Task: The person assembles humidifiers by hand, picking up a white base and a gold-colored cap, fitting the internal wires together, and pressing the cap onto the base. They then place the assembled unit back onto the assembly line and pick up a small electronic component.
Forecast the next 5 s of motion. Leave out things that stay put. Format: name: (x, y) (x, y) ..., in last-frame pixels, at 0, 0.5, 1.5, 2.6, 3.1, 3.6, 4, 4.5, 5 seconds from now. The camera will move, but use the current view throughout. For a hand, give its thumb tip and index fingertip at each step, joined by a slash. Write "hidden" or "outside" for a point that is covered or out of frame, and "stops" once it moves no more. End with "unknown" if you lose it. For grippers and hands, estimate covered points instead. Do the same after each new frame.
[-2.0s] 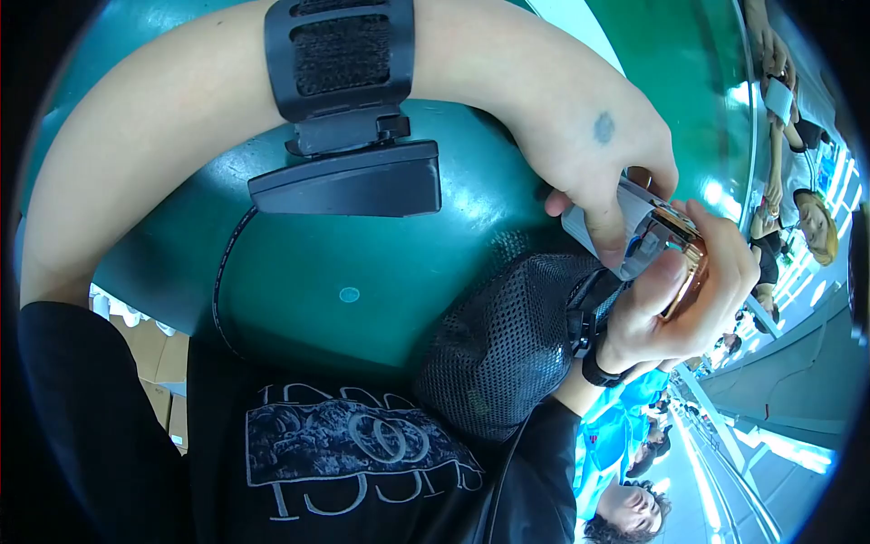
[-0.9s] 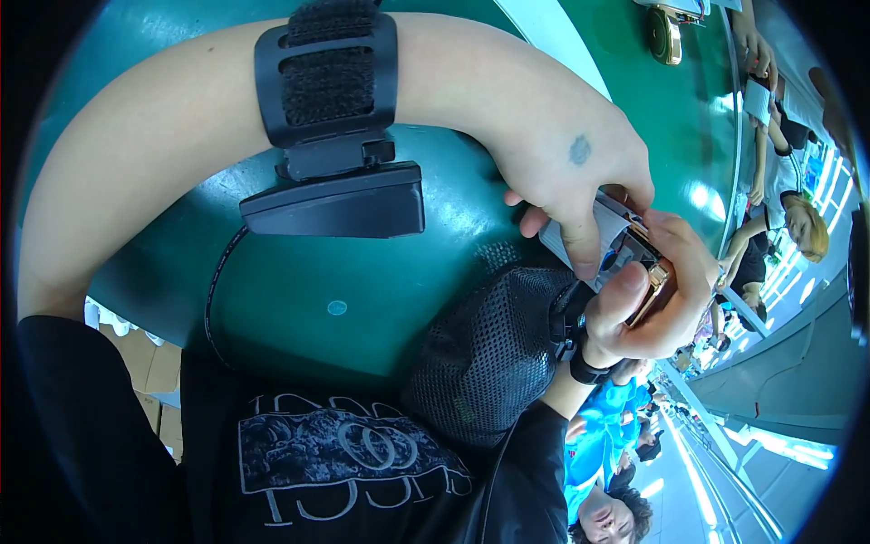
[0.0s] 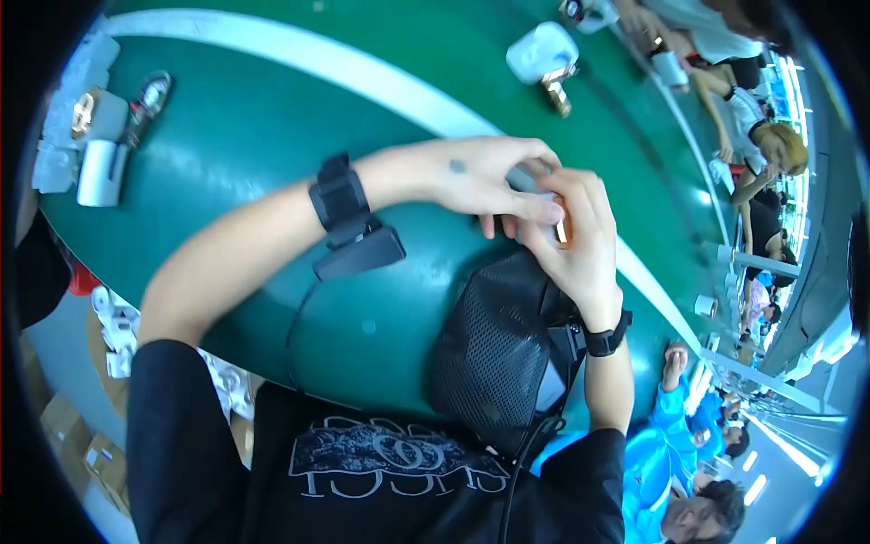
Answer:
white humidifier with gold cap: (544, 207) (648, 195) (648, 195) hidden hidden hidden hidden hidden hidden
white humidifier with gold cap: (544, 57) (578, 73) (550, 141) (533, 137) (530, 138) (521, 131) (535, 144) (528, 116) (527, 133)
left hand: (556, 220)/(548, 183) (566, 98)/(566, 42) (541, 165)/(537, 107) (509, 174)/(509, 104) (509, 177)/(515, 109) (504, 166)/(511, 99) (509, 180)/(531, 112) (506, 157)/(512, 86) (514, 173)/(523, 107)
right hand: (542, 214)/(560, 182) (613, 156)/(644, 125) (580, 149)/(591, 122) (594, 154)/(580, 145) (596, 148)/(588, 143) (577, 182)/(576, 171) (570, 167)/(584, 135) (562, 185)/(578, 157) (555, 182)/(578, 167)

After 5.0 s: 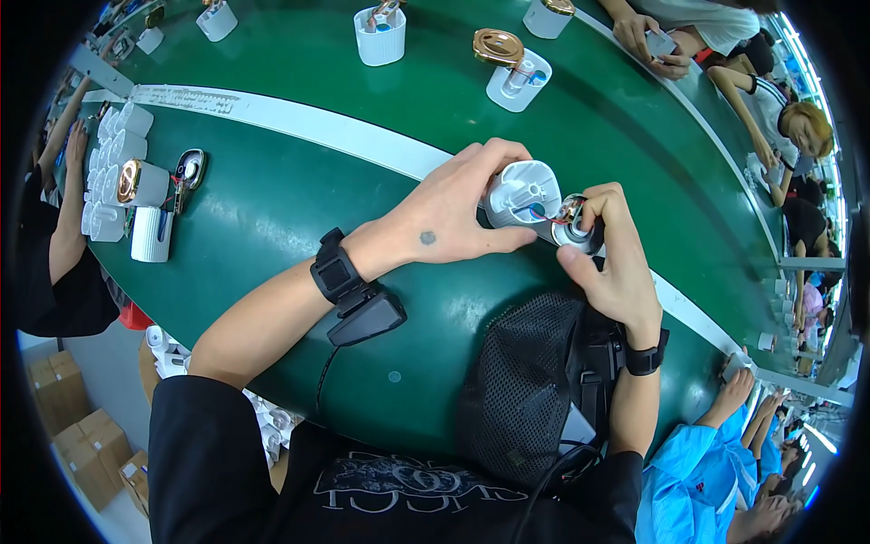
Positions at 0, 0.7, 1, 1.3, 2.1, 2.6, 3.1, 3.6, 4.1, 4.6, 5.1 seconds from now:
white humidifier with gold cap: (529, 197) (547, 243) (546, 239) (552, 245) (562, 246) (565, 245) (565, 247) (572, 253) (565, 256) (555, 254) (564, 257)
left hand: (526, 236)/(531, 166) (544, 274)/(565, 211) (548, 249)/(572, 199) (557, 260)/(570, 228) (557, 273)/(575, 223) (561, 265)/(557, 245) (572, 263)/(560, 249) (567, 272)/(555, 244) (560, 274)/(550, 243) (554, 274)/(543, 239) (565, 277)/(551, 246)
right hand: (572, 239)/(592, 221) (559, 247)/(566, 200) (554, 256)/(568, 196) (556, 253)/(569, 209) (567, 248)/(582, 207) (564, 236)/(581, 203) (566, 256)/(578, 221) (610, 229)/(618, 209) (607, 231)/(615, 215) (577, 229)/(594, 218) (593, 241)/(604, 220)

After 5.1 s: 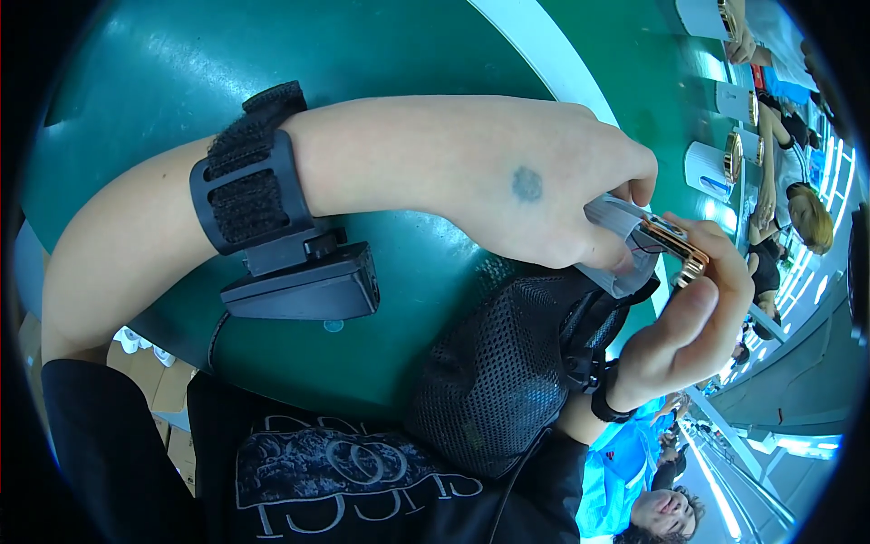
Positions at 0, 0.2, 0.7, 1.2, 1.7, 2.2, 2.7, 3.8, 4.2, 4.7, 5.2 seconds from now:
white humidifier with gold cap: (631, 245) (625, 243) (626, 246) (632, 246) (618, 272) (661, 141) (751, 173) (762, 130) stops
white humidifier with gold cap: (712, 167) (712, 167) (712, 167) (712, 167) (712, 167) (712, 167) (726, 226) (659, 305) (636, 313) (681, 331) (702, 280)
left hand: (621, 274)/(602, 206) (619, 273)/(599, 207) (621, 275)/(603, 207) (625, 275)/(606, 204) (647, 267)/(601, 223) (642, 168)/(647, 142) (614, 158)/(698, 126) (556, 303)/(598, 242) (546, 326)/(604, 250) (568, 263)/(649, 203) (627, 231)/(656, 168)
right hand: (694, 266)/(693, 227) (708, 265)/(696, 227) (686, 251)/(688, 223) (651, 245)/(676, 218) (575, 247)/(626, 195) (684, 167)/(705, 119) (712, 209)/(727, 223) (653, 243)/(679, 201) (642, 259)/(659, 214) (662, 318)/(713, 245) (723, 255)/(698, 166)

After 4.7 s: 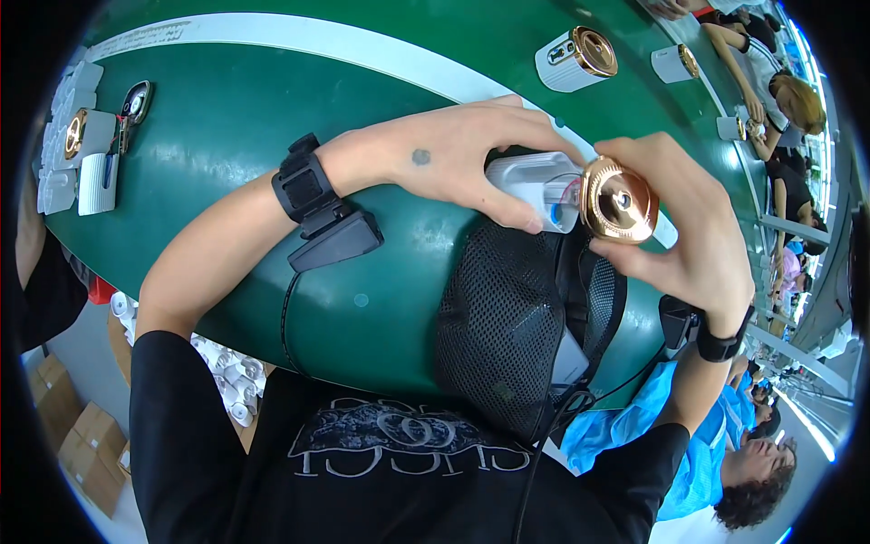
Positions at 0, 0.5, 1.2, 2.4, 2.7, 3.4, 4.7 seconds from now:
white humidifier with gold cap: (555, 193) (556, 159) (555, 148) (562, 148) (566, 163) (561, 150) (573, 193)
left hand: (524, 217)/(571, 154) (555, 178)/(571, 129) (546, 168)/(544, 110) (557, 187)/(569, 115) (560, 192)/(563, 127) (556, 183)/(570, 118) (573, 179)/(574, 178)
right hand: (615, 230)/(610, 151) (616, 151)/(590, 108) (630, 122)/(602, 117) (635, 126)/(645, 101) (629, 151)/(639, 134) (646, 134)/(631, 100) (598, 185)/(610, 147)

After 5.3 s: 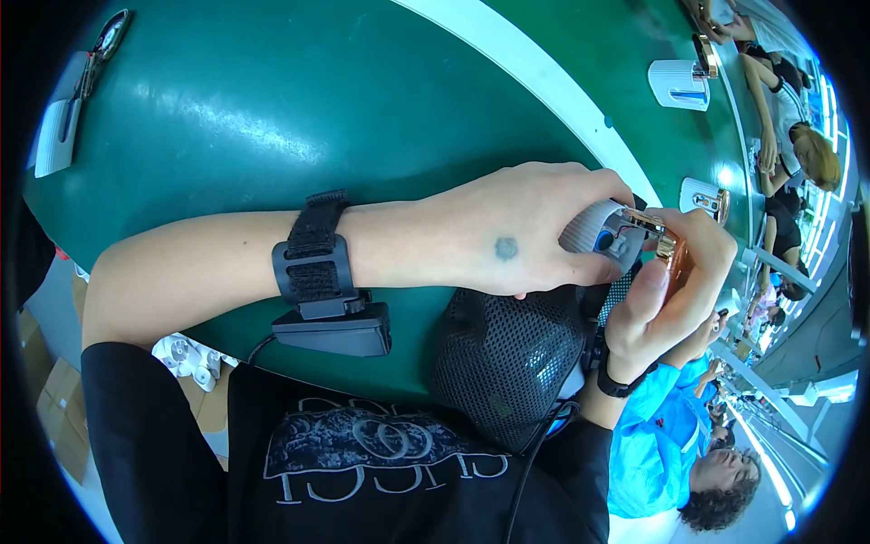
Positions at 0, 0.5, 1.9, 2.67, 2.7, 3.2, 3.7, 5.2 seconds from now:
white humidifier with gold cap: (618, 238) (609, 236) (607, 235) (610, 237) (610, 236) (587, 255) (621, 238) (645, 38)
white humidifier with gold cap: (680, 82) (680, 82) (680, 82) (680, 82) (680, 82) (680, 82) (680, 82) (559, 196)
left hand: (610, 281)/(621, 210) (615, 285)/(627, 214) (605, 296)/(601, 222) (610, 291)/(604, 216) (611, 290)/(598, 221) (601, 271)/(594, 243) (628, 232)/(610, 173) (545, 259)/(590, 150)
right hand: (638, 254)/(665, 213) (650, 262)/(676, 218) (646, 267)/(679, 223) (633, 257)/(675, 218) (628, 257)/(673, 217) (560, 252)/(611, 191) (557, 272)/(615, 173) (598, 222)/(617, 169)

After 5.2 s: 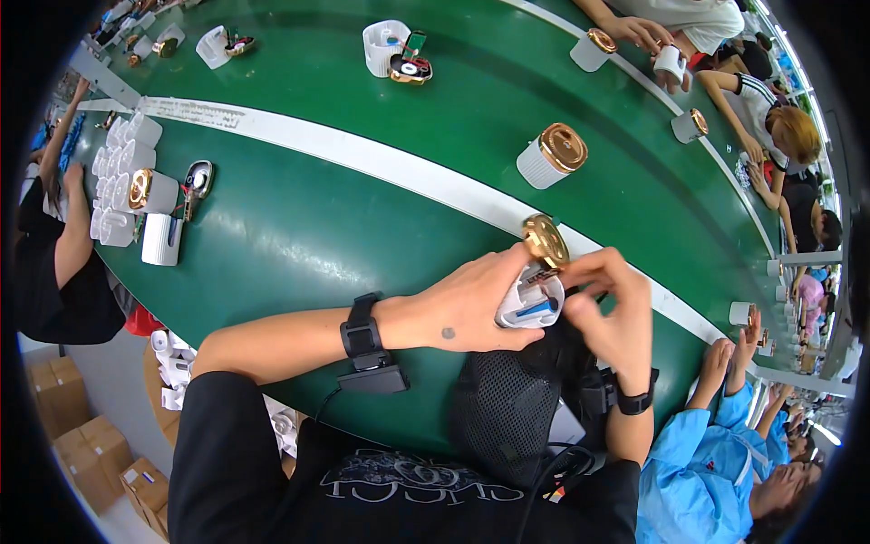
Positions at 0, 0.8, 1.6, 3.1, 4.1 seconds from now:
white humidifier with gold cap: (533, 290) (551, 315) (539, 274) (550, 256) (560, 265)
left hand: (533, 334)/(547, 253) (535, 349)/(554, 286) (511, 304)/(552, 243) (550, 277)/(558, 243) (551, 299)/(561, 263)
right hand: (562, 299)/(568, 259) (601, 217)/(594, 163) (593, 291)/(575, 244) (563, 276)/(558, 216) (545, 286)/(570, 217)

